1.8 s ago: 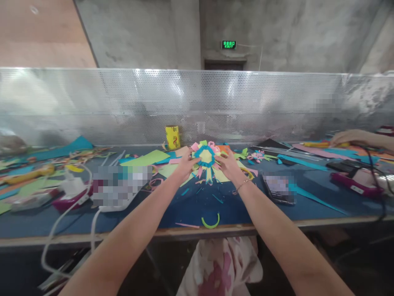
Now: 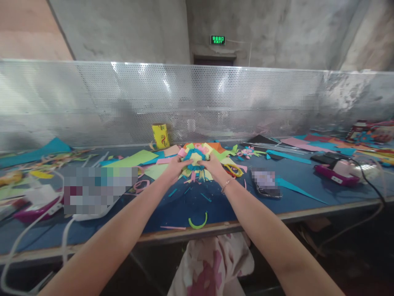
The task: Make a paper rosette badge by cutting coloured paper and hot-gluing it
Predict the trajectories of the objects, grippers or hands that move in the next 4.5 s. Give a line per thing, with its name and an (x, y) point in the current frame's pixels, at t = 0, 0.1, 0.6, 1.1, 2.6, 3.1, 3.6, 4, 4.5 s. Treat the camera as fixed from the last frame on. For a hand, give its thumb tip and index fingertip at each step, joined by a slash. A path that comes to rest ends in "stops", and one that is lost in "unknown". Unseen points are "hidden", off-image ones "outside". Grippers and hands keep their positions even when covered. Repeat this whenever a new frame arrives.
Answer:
left hand: (196, 162)/(194, 156) (197, 163)/(194, 156) (197, 163)/(194, 157) (195, 162)/(192, 157) (189, 158)/(185, 149) (189, 158)/(186, 149) (193, 163)/(191, 159) stops
right hand: (198, 163)/(199, 153) (197, 163)/(198, 153) (196, 162)/(198, 155) (196, 163)/(197, 157) (194, 168)/(199, 163) (195, 172)/(200, 165) (201, 159)/(202, 159) (200, 159)/(203, 159) (198, 163)/(203, 159)

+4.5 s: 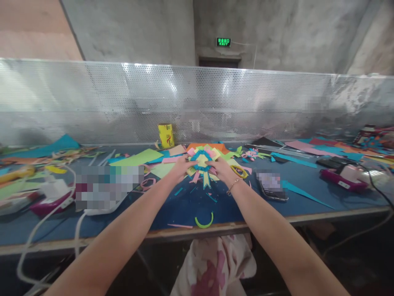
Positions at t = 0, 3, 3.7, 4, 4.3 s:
pink paper sheet: (170, 160) (170, 160) (170, 160) (176, 159) (178, 159)

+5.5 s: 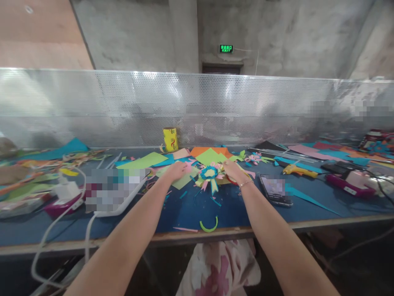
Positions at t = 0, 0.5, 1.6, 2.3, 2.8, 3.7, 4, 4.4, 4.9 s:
pink paper sheet: (187, 169) (186, 170) (185, 166) (187, 155) (196, 161) (204, 178) (204, 179) (204, 181) (192, 175)
red-handled scissors: (228, 173) (230, 173) (244, 173) (219, 162) (218, 165) (219, 162) (217, 164) (219, 163) (224, 169)
left hand: (187, 170)/(189, 168) (189, 173)/(185, 169) (191, 172)/(182, 160) (184, 155)/(182, 152) (192, 156)/(193, 159) (206, 167)/(207, 170) (207, 168)/(208, 171) (208, 170)/(208, 172) (197, 165)/(198, 166)
right hand: (224, 165)/(221, 167) (230, 177)/(232, 170) (245, 172)/(250, 165) (213, 167)/(216, 161) (212, 167)/(211, 163) (208, 163)/(212, 158) (205, 166)/(210, 160) (206, 165)/(211, 161) (217, 174)/(217, 168)

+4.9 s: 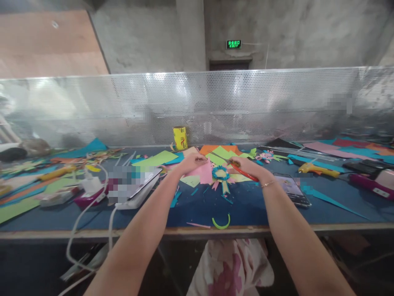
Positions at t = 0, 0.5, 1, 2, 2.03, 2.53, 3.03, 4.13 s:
pink paper sheet: (203, 172) (201, 177) (201, 178) (202, 178) (202, 178) (207, 182) (210, 179) (199, 159)
red-handled scissors: (235, 167) (235, 172) (235, 172) (235, 171) (235, 171) (225, 169) hidden (231, 167)
left hand: (207, 163)/(208, 164) (206, 168)/(205, 158) (206, 169)/(206, 158) (208, 169)/(207, 158) (208, 169)/(206, 158) (214, 174)/(213, 159) (215, 169)/(214, 165) (197, 148)/(199, 151)
right hand: (228, 172)/(227, 166) (227, 181)/(226, 175) (228, 181)/(226, 178) (228, 178)/(228, 177) (228, 178)/(228, 177) (216, 170)/(217, 164) unknown

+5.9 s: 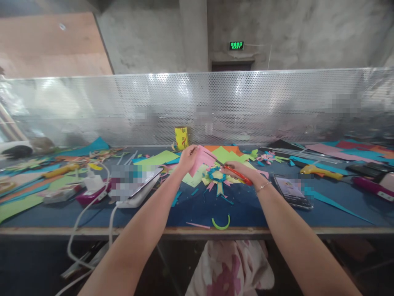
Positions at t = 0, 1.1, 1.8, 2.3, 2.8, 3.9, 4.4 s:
pink paper sheet: (200, 160) (204, 160) (204, 163) (205, 163) (206, 167) hidden (186, 171)
red-handled scissors: (229, 169) (229, 167) (228, 167) (229, 167) (229, 168) (240, 170) hidden
left hand: (198, 148)/(200, 152) (205, 153)/(203, 156) (208, 155)/(206, 157) (209, 155)/(207, 159) (212, 158)/(211, 161) unknown
right hand: (220, 171)/(227, 173) (220, 170)/(227, 174) (221, 168)/(226, 175) (220, 170)/(227, 175) (220, 171)/(227, 175) (240, 170)/(241, 168) (228, 178)/(232, 180)

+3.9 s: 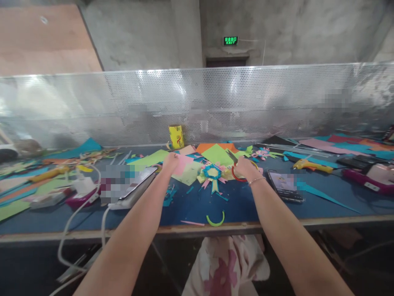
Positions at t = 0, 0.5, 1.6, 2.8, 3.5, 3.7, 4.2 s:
cut pink paper strip: hidden (204, 164) (211, 157) (235, 201) stops
yellow hot glue gun: (310, 165) (310, 165) (310, 165) hidden hidden (328, 163) (264, 191)
right hand: (234, 166)/(236, 164) (223, 175)/(227, 177) (215, 165)/(211, 166) unknown

